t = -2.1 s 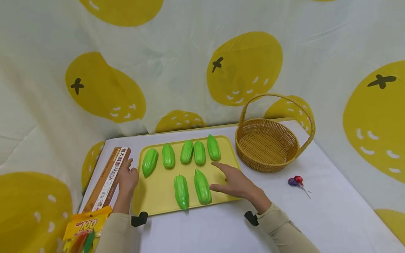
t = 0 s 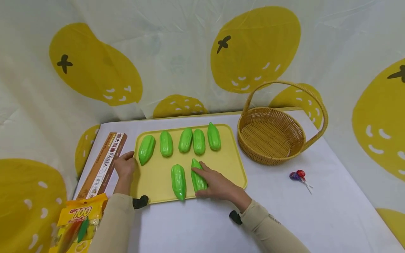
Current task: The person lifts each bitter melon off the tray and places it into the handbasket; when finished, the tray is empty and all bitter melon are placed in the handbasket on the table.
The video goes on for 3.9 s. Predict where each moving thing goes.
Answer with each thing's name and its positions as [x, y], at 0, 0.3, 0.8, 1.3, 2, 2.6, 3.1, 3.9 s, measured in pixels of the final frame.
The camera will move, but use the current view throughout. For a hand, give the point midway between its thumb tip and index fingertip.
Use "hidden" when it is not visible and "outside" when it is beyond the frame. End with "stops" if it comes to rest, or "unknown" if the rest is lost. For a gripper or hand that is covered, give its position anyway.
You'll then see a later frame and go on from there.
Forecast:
green bitter melon: [199, 176] [200, 171] [216, 148] [236, 136] [255, 131] [264, 135] [269, 138] [274, 139]
right hand: [197, 182] [200, 177] [216, 156] [238, 139] [259, 132] [267, 132] [271, 134] [275, 137]

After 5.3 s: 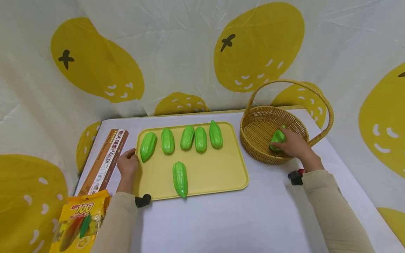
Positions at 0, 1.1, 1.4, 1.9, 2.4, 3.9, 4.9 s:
green bitter melon: [180, 179] [180, 179] [180, 179] [180, 179] [180, 178] [183, 174] [224, 139]
right hand: [279, 135] [226, 152] [208, 164] [185, 181] [179, 183] [182, 179] [225, 143]

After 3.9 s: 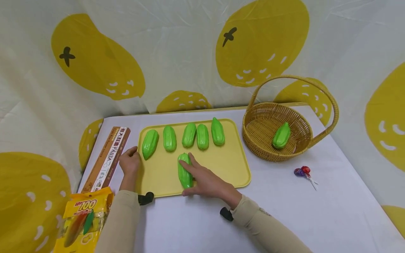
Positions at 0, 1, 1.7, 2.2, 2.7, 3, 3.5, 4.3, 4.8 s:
green bitter melon: [185, 171] [226, 137] [254, 125] [263, 124] [266, 127] [268, 129] [272, 131] stops
right hand: [184, 177] [227, 141] [256, 128] [265, 124] [267, 126] [269, 128] [273, 129] stops

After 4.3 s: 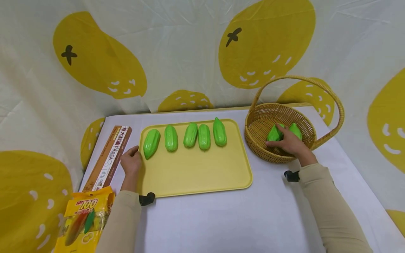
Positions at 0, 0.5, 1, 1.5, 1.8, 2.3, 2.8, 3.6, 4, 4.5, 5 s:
green bitter melon: [275, 134] [275, 135] [279, 144] stops
green bitter melon: [220, 132] [220, 132] [220, 132] [220, 132] [220, 132] [219, 132] [218, 132] [218, 131] [218, 127] [223, 123] [238, 122]
right hand: [276, 132] [277, 132] [265, 124] [232, 133] [224, 134] [219, 131] [219, 132] [219, 131] [220, 128] [223, 125] [239, 123]

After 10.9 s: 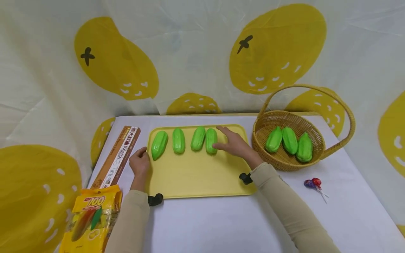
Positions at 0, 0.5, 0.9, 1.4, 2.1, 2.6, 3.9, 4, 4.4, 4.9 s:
green bitter melon: [211, 141] [211, 142] [210, 142] [210, 141] [212, 140] [217, 135] [260, 128] [263, 127] [266, 130] [264, 132]
right hand: [219, 136] [213, 137] [210, 138] [210, 140] [212, 140] [217, 137] [262, 127] [266, 127] stops

